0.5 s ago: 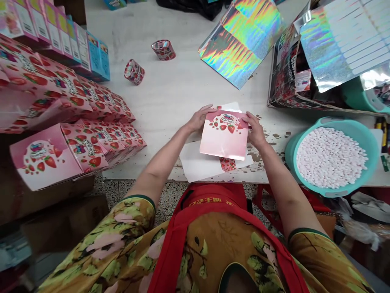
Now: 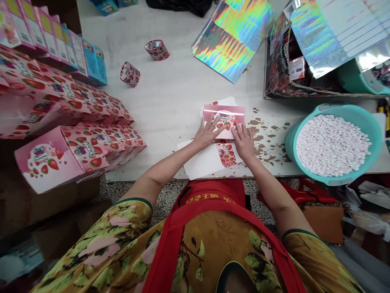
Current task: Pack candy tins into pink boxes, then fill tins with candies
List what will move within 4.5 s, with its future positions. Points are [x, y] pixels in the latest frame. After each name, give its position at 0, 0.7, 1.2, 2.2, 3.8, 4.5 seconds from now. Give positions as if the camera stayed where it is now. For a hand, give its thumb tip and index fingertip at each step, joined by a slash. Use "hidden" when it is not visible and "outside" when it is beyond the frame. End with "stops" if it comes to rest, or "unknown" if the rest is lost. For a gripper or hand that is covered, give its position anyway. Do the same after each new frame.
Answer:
pink strawberry box: [224, 122] [220, 122] [222, 122] [222, 121] [222, 122] [137, 208]
left hand: [220, 144]/[225, 126] [216, 137]/[228, 128] [216, 137]/[216, 124] [202, 138]/[198, 138] [213, 127]/[202, 118] [132, 217]/[122, 189]
right hand: [235, 139]/[230, 128] [235, 143]/[237, 132] [235, 142]/[238, 131] [234, 140]/[236, 136] unknown

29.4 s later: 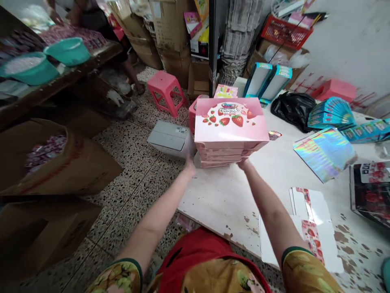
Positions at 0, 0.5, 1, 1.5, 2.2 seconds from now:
pink strawberry box: [230, 122] [229, 115] [216, 116] [216, 116] hidden
tall stack of pink strawberry boxes: [225, 148] [223, 143] [203, 134] stops
small strawberry candy tins: [274, 135] [274, 135] [274, 135] [274, 135] [252, 141]
left hand: [191, 142]/[199, 143] [205, 142]/[208, 141] unknown
right hand: [255, 136]/[240, 144] [233, 148]/[227, 147] [239, 171]/[241, 171] [316, 236]/[326, 239] [307, 236]/[321, 242]

